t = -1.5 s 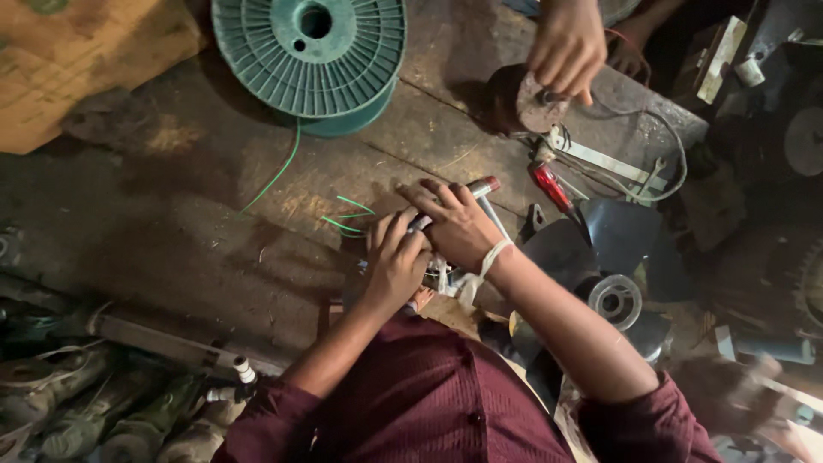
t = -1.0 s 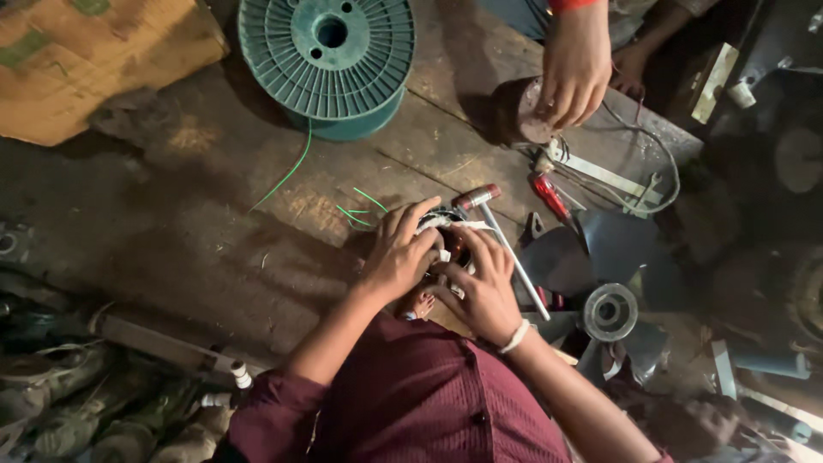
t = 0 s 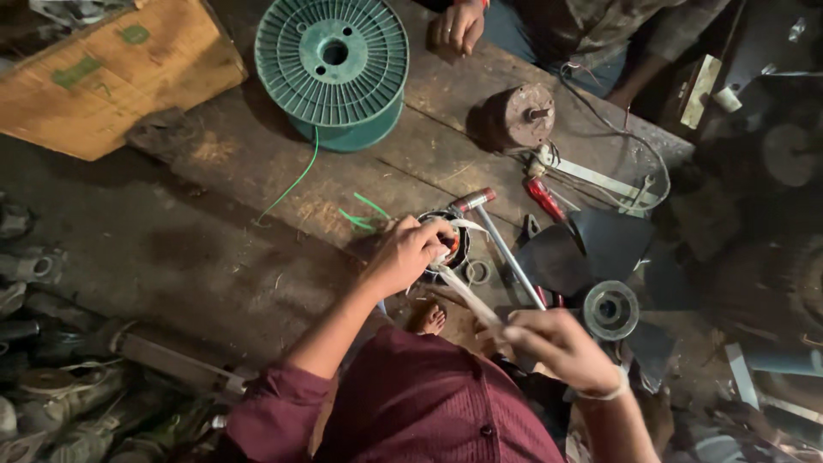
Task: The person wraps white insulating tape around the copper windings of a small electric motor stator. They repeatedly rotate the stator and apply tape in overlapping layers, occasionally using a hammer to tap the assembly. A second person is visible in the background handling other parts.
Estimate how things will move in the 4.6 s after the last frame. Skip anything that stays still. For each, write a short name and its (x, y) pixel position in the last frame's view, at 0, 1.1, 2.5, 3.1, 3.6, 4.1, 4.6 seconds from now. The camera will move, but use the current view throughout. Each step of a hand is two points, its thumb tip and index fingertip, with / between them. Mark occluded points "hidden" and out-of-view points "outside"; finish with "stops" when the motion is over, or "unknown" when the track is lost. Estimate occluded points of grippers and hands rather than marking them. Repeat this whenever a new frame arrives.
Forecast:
small blue motor stator: (441, 243) (449, 236) (430, 232) (432, 224) stops
white cloth tape strip: (469, 297) (464, 291) (435, 281) (437, 307) (421, 311) (423, 318) (422, 324)
red-headed hammer with metal handle: (499, 240) (499, 240) (499, 240) (493, 228) (485, 263) (471, 262) (469, 248)
left hand: (443, 251)/(447, 241) (454, 268)/(451, 262) (423, 277)/(430, 246) (409, 257)/(424, 277) (416, 258)/(422, 282) (418, 265)/(422, 286) (421, 270)/(424, 295)
right hand: (508, 333)/(496, 335) (469, 332)/(474, 329) (429, 334)/(436, 340) (499, 248)/(504, 230) (503, 294)/(486, 251) (489, 291)/(469, 255) (491, 270)/(476, 241)

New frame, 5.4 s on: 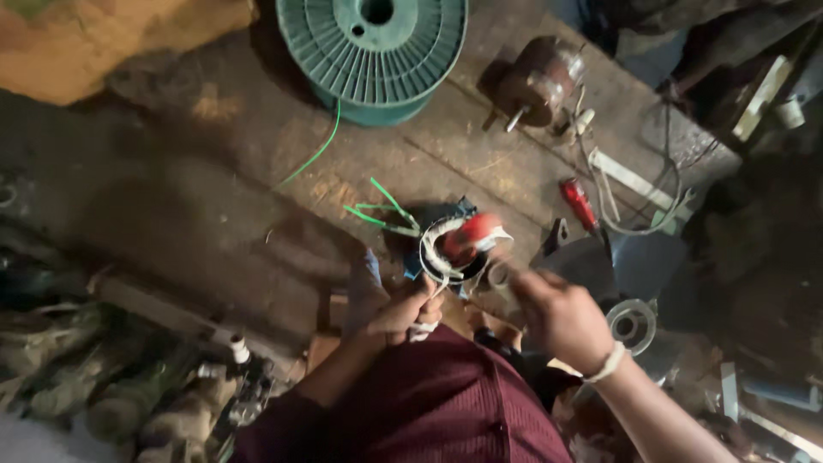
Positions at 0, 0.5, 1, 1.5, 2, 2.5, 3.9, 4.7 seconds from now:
white cloth tape strip: (422, 328) (424, 323) (415, 316) (420, 311) (475, 326) (467, 317) (467, 324) (460, 312)
red-headed hammer with metal handle: (499, 260) (496, 255) (519, 256) stops
left hand: (425, 276)/(423, 303) (425, 268)/(425, 293) (422, 257)/(418, 293) (425, 256)/(417, 292) (443, 348)/(459, 338) (454, 315)/(467, 305) (446, 292)/(455, 283) (437, 290)/(452, 273)
right hand: (509, 298)/(496, 246) (520, 293)/(511, 249) (486, 275)/(475, 235) (467, 274)/(452, 259) (482, 278)/(461, 294) (467, 343)/(475, 322) (463, 317)/(465, 298) (460, 299)/(458, 284)

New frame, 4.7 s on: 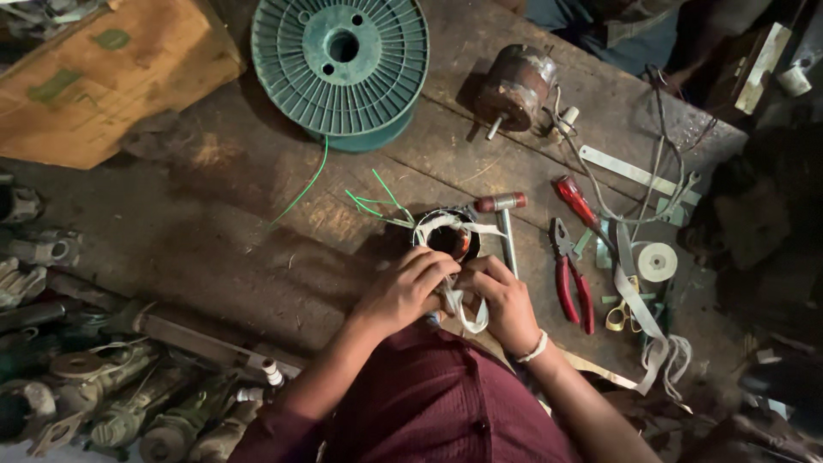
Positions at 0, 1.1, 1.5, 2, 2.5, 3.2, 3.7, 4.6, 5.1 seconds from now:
small blue motor stator: (445, 237) (444, 231) (442, 242) (445, 252) (442, 253) (438, 260) (440, 253) (450, 252) (447, 230)
white cloth tape strip: (463, 310) (485, 300) (543, 297) (584, 295) (517, 291) (475, 271) (454, 297) (463, 287) (465, 270)
left hand: (438, 291)/(449, 273) (444, 250)/(445, 247) (446, 260)/(441, 257) (442, 269)/(441, 267) (434, 268)/(435, 267) (436, 278)/(444, 273) (433, 280)/(442, 275) (443, 266)/(439, 257) (434, 242)/(434, 234)
right hand: (464, 297)/(458, 283) (516, 359)/(506, 337) (629, 338)/(637, 317) (708, 311)/(704, 299) (567, 254)/(544, 257) (504, 218)/(488, 215) (464, 270)/(447, 248) (502, 277)/(492, 262) (508, 271)/(504, 253)

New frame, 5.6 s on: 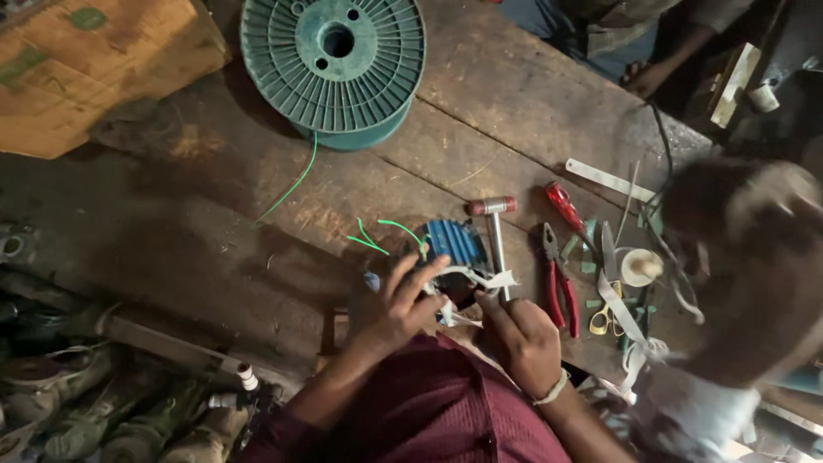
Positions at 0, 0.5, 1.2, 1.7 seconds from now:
small blue motor stator: (454, 260) (457, 264) (452, 255) (434, 245)
white cloth tape strip: (453, 314) (459, 317) (461, 308) (448, 261)
left hand: (439, 301)/(438, 297) (449, 306)/(446, 300) (446, 292)/(443, 292) (431, 250)/(431, 236)
right hand: (483, 325)/(482, 290) (485, 326)/(482, 294) (474, 287)/(452, 273) (433, 237)/(429, 222)

